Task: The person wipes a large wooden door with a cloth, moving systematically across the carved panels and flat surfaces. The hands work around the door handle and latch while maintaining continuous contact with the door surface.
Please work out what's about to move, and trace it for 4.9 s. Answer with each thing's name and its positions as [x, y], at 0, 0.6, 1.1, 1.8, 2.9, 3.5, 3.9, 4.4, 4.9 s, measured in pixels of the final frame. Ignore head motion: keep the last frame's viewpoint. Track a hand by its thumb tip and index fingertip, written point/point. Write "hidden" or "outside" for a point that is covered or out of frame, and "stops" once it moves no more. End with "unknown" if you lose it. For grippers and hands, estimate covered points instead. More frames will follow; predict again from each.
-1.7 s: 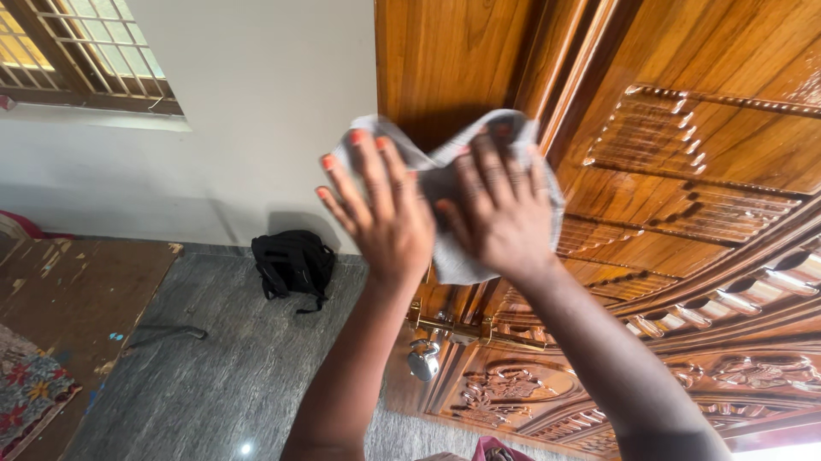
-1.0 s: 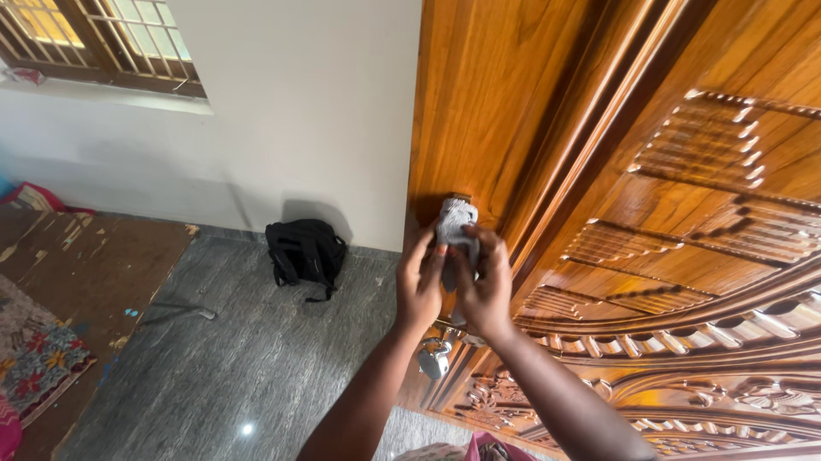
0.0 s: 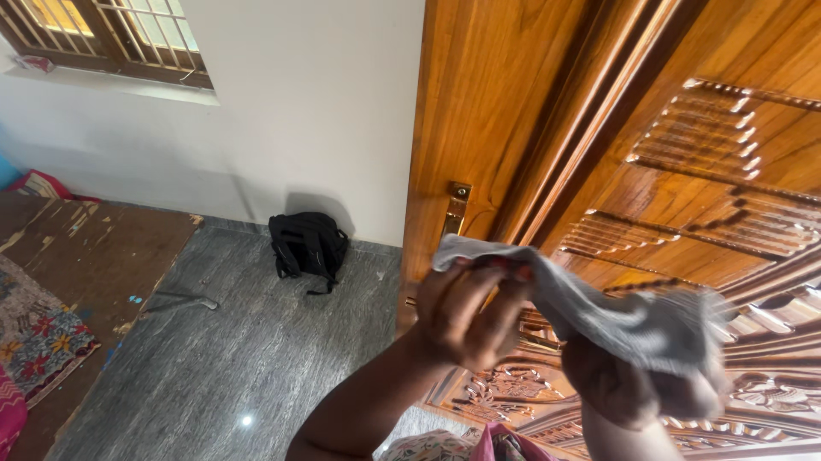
gray cleaning cloth: [590, 311] [619, 172] [557, 247] [527, 303] [629, 155] [570, 264] [538, 303] [545, 295] [630, 151]
left hand: [514, 272]/[521, 249] [617, 173]/[602, 111] [555, 246]/[545, 202] [522, 309]/[511, 273] [624, 145]/[606, 76] [547, 265]/[545, 233] [529, 300]/[523, 274] [541, 295]/[531, 262] [629, 158]/[631, 92]
right hand: [580, 280]/[605, 261] [621, 184]/[690, 140] [560, 250]/[595, 217] [538, 309]/[555, 278] [641, 171]/[717, 130] [560, 274]/[604, 246] [530, 307]/[558, 286] [539, 310]/[577, 280] [623, 184]/[690, 134]

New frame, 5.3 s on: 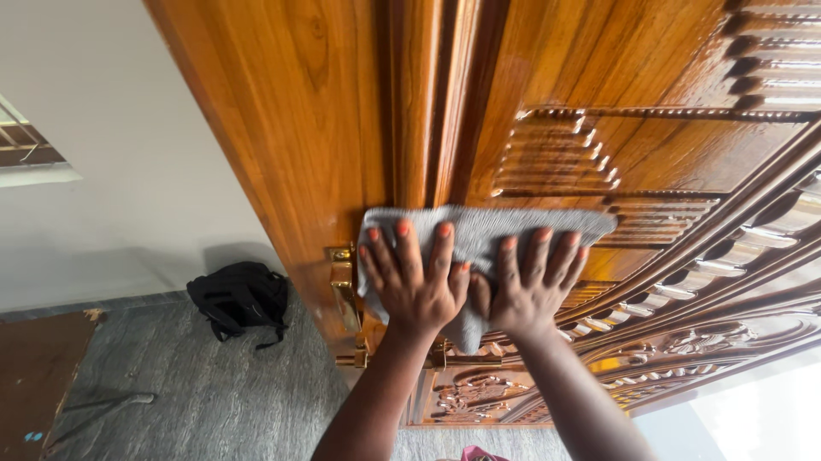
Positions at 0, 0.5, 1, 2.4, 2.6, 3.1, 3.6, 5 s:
gray cleaning cloth: [475, 259] [482, 312] [544, 282] [591, 302] [569, 324] [649, 295] outside [692, 313]
left hand: [464, 265]/[447, 223] [475, 314]/[453, 290] [540, 285]/[529, 254] [584, 317]/[589, 286] [561, 329]/[572, 310] [642, 310]/[658, 284] outside [694, 325]/[702, 298]
right hand: [475, 276]/[510, 234] [485, 322]/[504, 293] [539, 295]/[581, 260] [592, 321]/[624, 289] [567, 337]/[595, 308] [635, 317]/[697, 280] outside [684, 327]/[716, 291]

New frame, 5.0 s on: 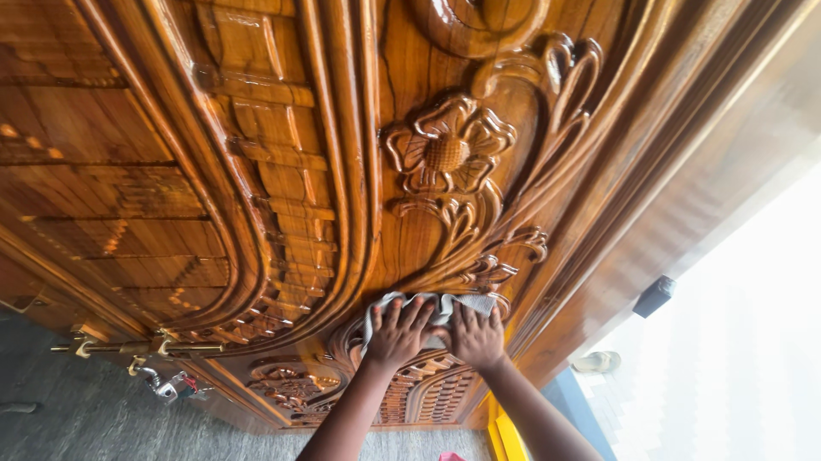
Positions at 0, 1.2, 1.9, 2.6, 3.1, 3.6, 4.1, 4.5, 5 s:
gray cleaning cloth: [434, 319] [591, 190] [500, 324] [485, 346] [574, 272] [710, 212] [553, 354] [513, 394] [492, 415]
left hand: [439, 331]/[431, 303] [572, 206]/[579, 149] [500, 338]/[513, 313] [483, 354]/[496, 337] [571, 288]/[587, 254] [689, 228]/[710, 176] [560, 365]/[567, 339] [518, 398]/[522, 374] [481, 407]/[503, 389]
right hand: [432, 333]/[456, 297] [607, 184]/[668, 139] [507, 324]/[528, 303] [488, 342]/[515, 318] [581, 274]/[612, 241] [725, 211]/[796, 166] [558, 354]/[580, 335] [517, 388]/[524, 366] [505, 421]/[494, 398]

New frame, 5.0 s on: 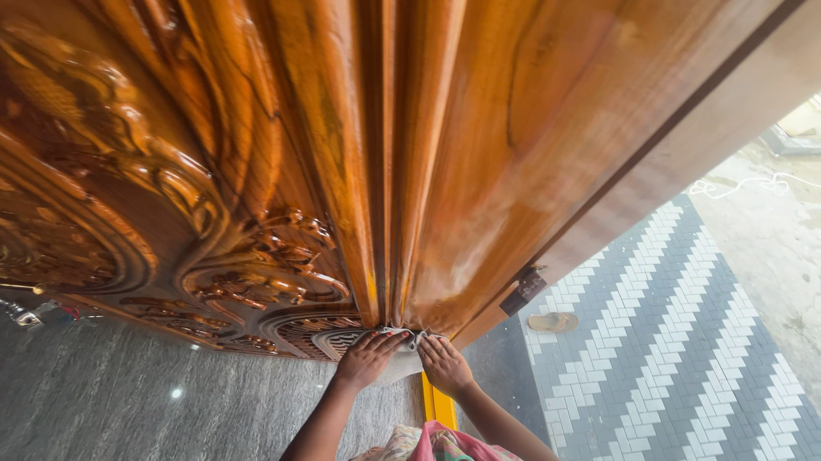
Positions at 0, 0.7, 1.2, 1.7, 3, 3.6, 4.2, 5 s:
gray cleaning cloth: [404, 350] [392, 309] [349, 222] [281, 101] [246, 179] [91, 84] [179, 226] [92, 182]
left hand: [395, 341]/[417, 325] [388, 319]/[378, 286] [342, 233]/[288, 187] [245, 142]/[161, 48] [246, 175]/[192, 118] [53, 60]/outside [187, 225]/[128, 181] [19, 137]/outside
right hand: [419, 356]/[412, 333] [397, 328]/[414, 299] [349, 251]/[403, 202] [273, 136]/[347, 57] [263, 201]/[265, 155] [136, 122]/[162, 53] [197, 229]/[197, 194] [161, 192]/[176, 136]

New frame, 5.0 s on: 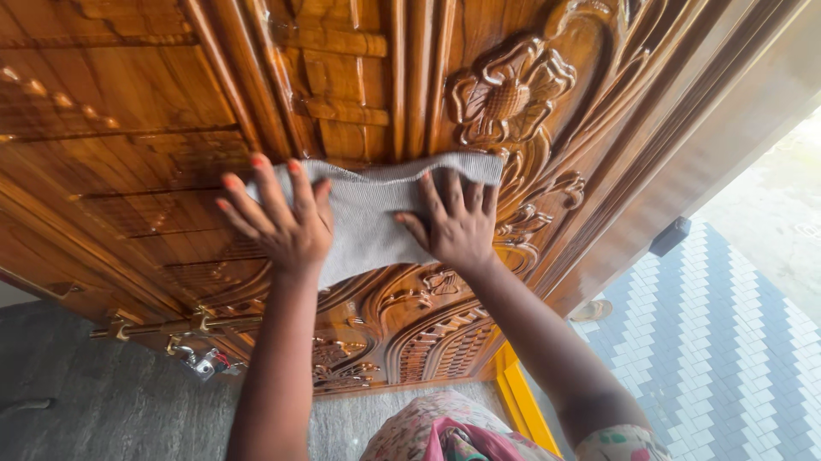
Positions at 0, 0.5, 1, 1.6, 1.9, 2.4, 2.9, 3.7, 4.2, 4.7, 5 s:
gray cleaning cloth: [375, 215] [389, 152] [380, 174] [367, 145] [331, 208] [304, 289] [284, 279] [101, 144] [222, 285] [270, 308] [274, 309]
left hand: [323, 190]/[291, 165] [266, 132]/[274, 123] [256, 126]/[220, 139] [363, 164]/[308, 110] [330, 217]/[278, 178] [312, 297]/[289, 276] [302, 289]/[263, 266] [64, 150]/outside [220, 285]/[193, 251] [266, 313]/[242, 283] [268, 322]/[246, 290]
right hand: [400, 218]/[427, 170] [402, 129]/[457, 56] [392, 144]/[433, 83] [380, 152]/[418, 90] [345, 216]/[369, 167] [317, 298]/[327, 268] [302, 299]/[307, 266] [130, 180]/[130, 94] [237, 294]/[219, 264] [298, 346]/[274, 305] [296, 336]/[286, 301]

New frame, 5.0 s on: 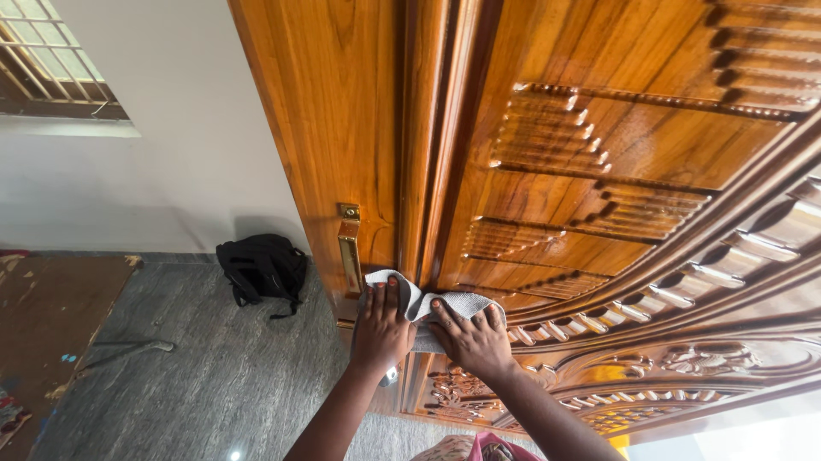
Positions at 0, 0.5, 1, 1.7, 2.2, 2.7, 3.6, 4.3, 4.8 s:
gray cleaning cloth: [425, 311] [464, 221] [538, 231] [526, 285] [657, 214] [703, 219] [741, 236] [694, 246] [588, 320]
left hand: [416, 321]/[407, 287] [466, 229]/[448, 179] [539, 240]/[541, 197] [522, 295]/[510, 263] [664, 217]/[677, 170] [696, 217]/[707, 169] [709, 221]/[718, 177] [683, 247]/[688, 207] [577, 320]/[585, 295]
right hand: [439, 341]/[436, 306] [465, 251]/[507, 206] [542, 252]/[624, 217] [532, 300]/[599, 276] [694, 214]/[795, 184] [779, 197]/[820, 177] outside [702, 241]/[771, 207] [591, 322]/[631, 302]

